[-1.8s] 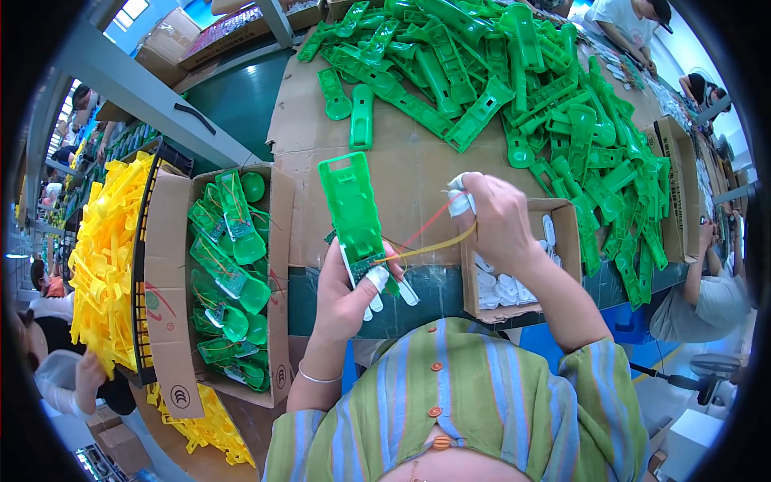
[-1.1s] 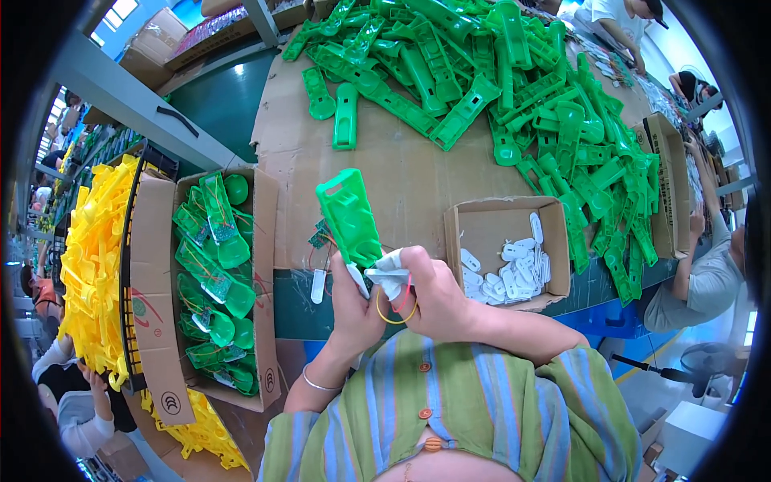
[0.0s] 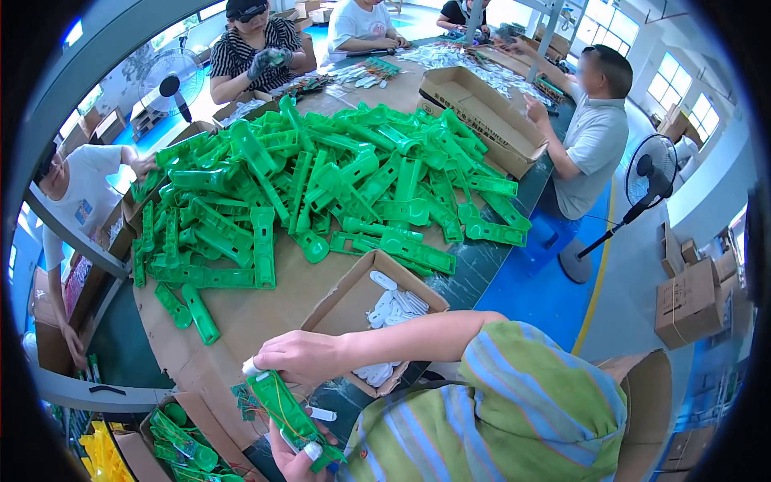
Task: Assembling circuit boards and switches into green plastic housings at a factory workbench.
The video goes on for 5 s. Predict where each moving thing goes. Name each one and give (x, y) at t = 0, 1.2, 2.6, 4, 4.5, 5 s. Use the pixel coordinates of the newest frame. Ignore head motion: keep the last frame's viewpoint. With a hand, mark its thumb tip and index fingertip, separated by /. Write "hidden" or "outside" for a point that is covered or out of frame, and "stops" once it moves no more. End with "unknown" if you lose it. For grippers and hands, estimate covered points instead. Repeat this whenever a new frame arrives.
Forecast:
green plastic housing: (289, 416) (268, 428) outside hidden hidden hidden
green plastic housing: (367, 245) (367, 245) (324, 398) (270, 355) (198, 451) outside
shallow cardboard tray: (139, 455) (139, 455) (139, 455) outside outside outside
left hand: (308, 440)/(279, 408) (319, 448)/(286, 419) (309, 423)/(230, 385) outside outside outside
right hand: (276, 383)/(257, 368) (282, 355)/(254, 344) (349, 401)/(305, 385) (289, 398)/(251, 372) (250, 424)/(194, 422) (298, 325)/(274, 308)

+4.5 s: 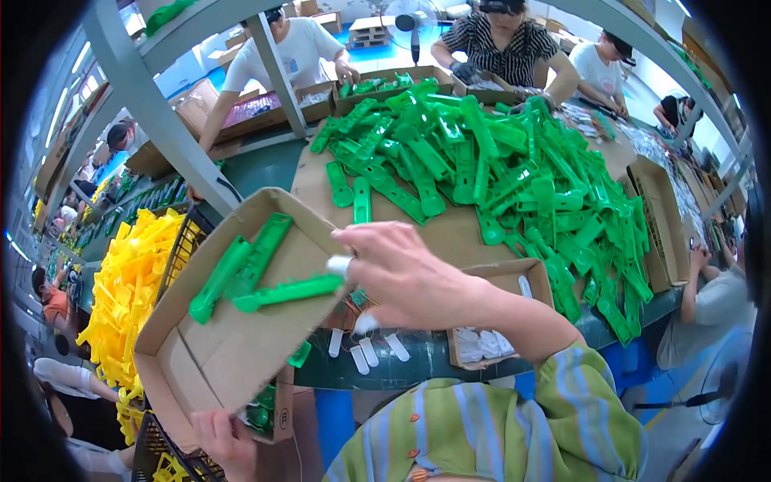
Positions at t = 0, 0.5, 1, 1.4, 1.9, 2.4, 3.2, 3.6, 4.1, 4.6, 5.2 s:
green plastic housing: hidden hidden hidden hidden (272, 397) (321, 383) (327, 325) (341, 338) (333, 345) (329, 297) (318, 227)
green plastic housing: (289, 292) (196, 311) (210, 290) stops
green plastic housing: (361, 200) (361, 200) (368, 201) (373, 201) (331, 327) (327, 261) (329, 205) (329, 215) (324, 221) (322, 189) (312, 150)
shallow cardboard tray: (241, 313) (204, 335) (234, 343) stops
cardboard box of assembled housings: (271, 404) (271, 404) (271, 404) (261, 338) (275, 343) (336, 332) (329, 287) (343, 284) (339, 282) (337, 262) (324, 208)
green housing with wired board: (299, 353) (299, 353) (299, 353) (299, 353) (337, 316) (378, 275) (369, 228) (374, 211) (367, 218) (363, 189) (348, 149)
left hand: (230, 422)/(227, 419) (203, 382)/(192, 373) (296, 375)/(272, 363) (257, 424)/(250, 417) (301, 444)/(278, 430) (343, 440)/(320, 426) (336, 404)/(324, 392) (343, 390)/(334, 378) (345, 404)/(343, 395) (339, 363)/(330, 347) (313, 318)/(295, 302)
right hand: (379, 306)/(343, 266) (463, 269)/(458, 242) (379, 236)/(366, 214) (386, 238)/(377, 221) (350, 353)/(345, 328) (392, 293)/(385, 264) (341, 207)/(344, 177) (353, 170)/(349, 160) (343, 189)/(329, 187) (409, 162)/(411, 153) (434, 194)/(423, 180)

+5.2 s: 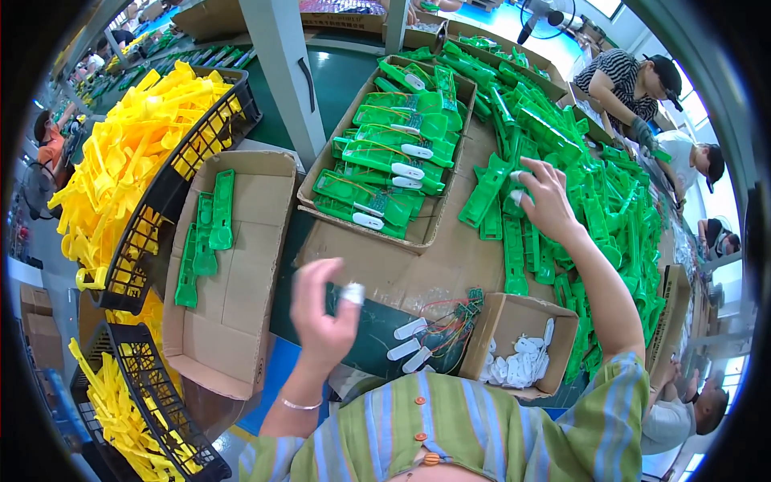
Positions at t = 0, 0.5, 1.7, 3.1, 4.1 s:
green plastic housing: (223, 210) (232, 209) (246, 212) stops
green plastic housing: (484, 190) (485, 180) (467, 308) (449, 298) (412, 294)
white plastic switch: hidden hidden (489, 353) (467, 317) (413, 310)
left hand: (348, 287)/(331, 259) (267, 308)/(269, 293) (462, 371)/(466, 299) (458, 342)/(438, 285) (412, 319)/(416, 296)
right hand: (520, 196)/(517, 177) (475, 223)/(484, 194) (497, 355)/(499, 343) (464, 328)/(462, 317) (460, 294)/(460, 289)

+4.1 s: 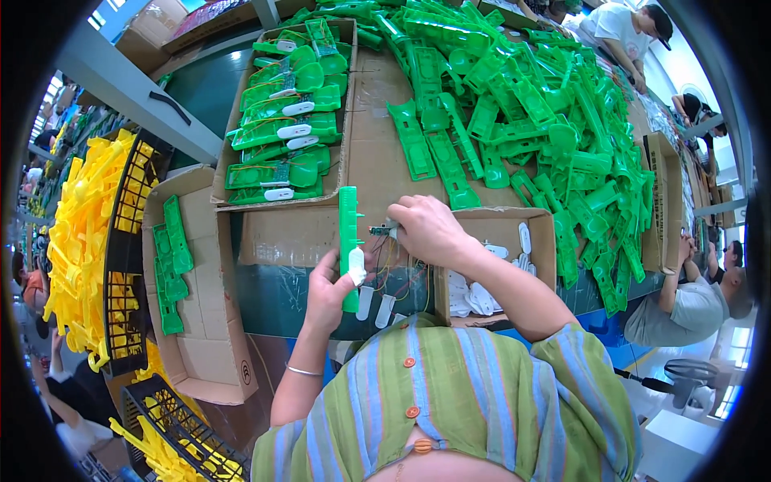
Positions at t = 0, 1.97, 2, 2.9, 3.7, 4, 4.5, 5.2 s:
green plastic housing: (349, 247) (336, 220) (337, 220) (315, 201) (397, 252) (381, 252) (310, 165) (282, 170)
green plastic housing: (412, 140) (412, 140) (412, 140) (412, 140) (412, 140) (412, 140) (409, 125) (400, 276)
circuit board with wires: (381, 230) (347, 267) (347, 267) (326, 250) (388, 301) (371, 298) (276, 187) (257, 171)
white plastic switch: (357, 263) (329, 260) (329, 260) (310, 250) (368, 289) (353, 289) (278, 177) hidden
left hand: (356, 273)/(357, 248) (324, 272)/(344, 244) (326, 272)/(344, 243) (339, 260)/(315, 209) (393, 310)/(383, 249) (385, 309)/(371, 245) (272, 200)/(280, 155) (385, 260)/(417, 266)
right hand: (403, 230)/(400, 225) (375, 288)/(372, 271) (376, 289)/(373, 271) (427, 277)/(415, 278) (421, 203)/(411, 173) (406, 234)/(388, 194) (408, 167)/(414, 139) (429, 253)/(409, 238)

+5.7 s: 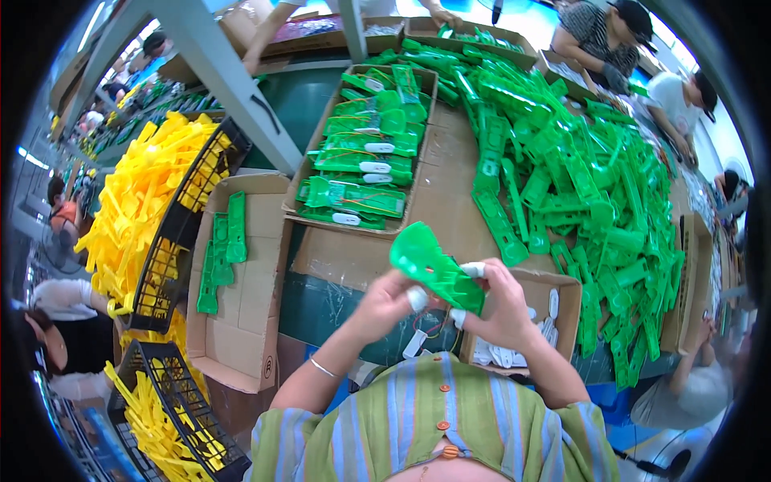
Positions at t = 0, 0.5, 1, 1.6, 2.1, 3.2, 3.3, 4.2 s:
green plastic housing: (352, 198) (364, 199) (356, 189) (380, 204) stops
green plastic housing: (437, 270) (446, 263) (462, 259) (434, 276) (426, 264) (416, 280) (415, 280) (428, 283)
white plastic switch: hidden hidden hidden hidden hidden (511, 303) (514, 290) (436, 310)
left hand: (423, 297)/(434, 269) (358, 203)/(364, 180) (343, 193)/(331, 191) (435, 308)/(425, 282) (404, 293)/(396, 265) (410, 305)/(418, 269) (420, 314)/(421, 270) (434, 331)/(414, 268)
right hand: (463, 309)/(466, 273) (459, 316)/(471, 274) (469, 310)/(484, 270) (484, 297)/(487, 277) (468, 311)/(465, 300) (512, 304)/(511, 293) (510, 296)/(504, 286) (434, 318)/(443, 302)

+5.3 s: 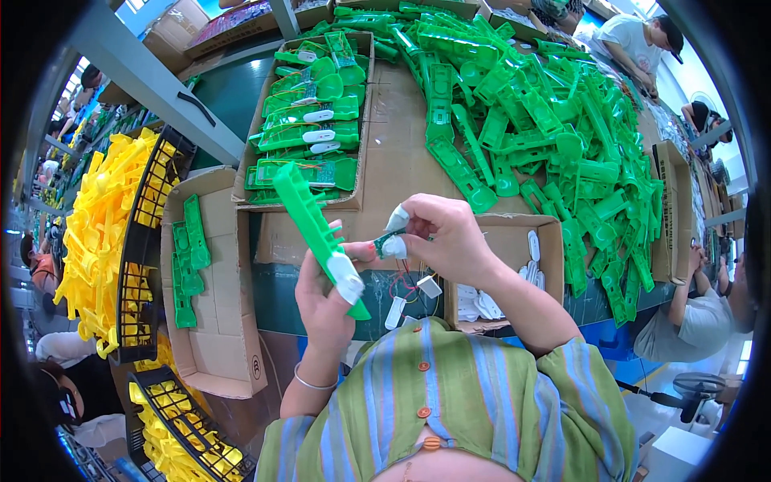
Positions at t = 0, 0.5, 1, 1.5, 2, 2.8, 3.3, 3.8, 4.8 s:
green plastic housing: (318, 239) (342, 225) (351, 223) (358, 222) (371, 223) (400, 222) (395, 224) (387, 220) (386, 219)
circuit board with wires: (387, 243) (359, 267) (355, 268) (366, 267) (373, 260) (393, 266) (390, 267) (380, 259) (381, 255)
white plastic switch: (342, 272) (338, 263) (339, 259) (353, 261) (354, 262) (377, 263) (379, 263) (367, 248) (368, 248)
left hand: (354, 278)/(338, 226) (336, 270)/(356, 228) (334, 265)/(356, 239) (350, 268)/(361, 236) (380, 269)/(378, 240) (404, 283)/(395, 233) (398, 282)/(387, 232) (355, 264)/(385, 237) (355, 258)/(377, 230)
right hand: (402, 236)/(400, 229) (379, 262)/(375, 249) (382, 280)/(377, 264) (393, 287)/(388, 270) (406, 255)/(405, 229) (402, 269)/(401, 224) (396, 266)/(399, 226) (405, 284)/(404, 264) (408, 279)/(400, 262)

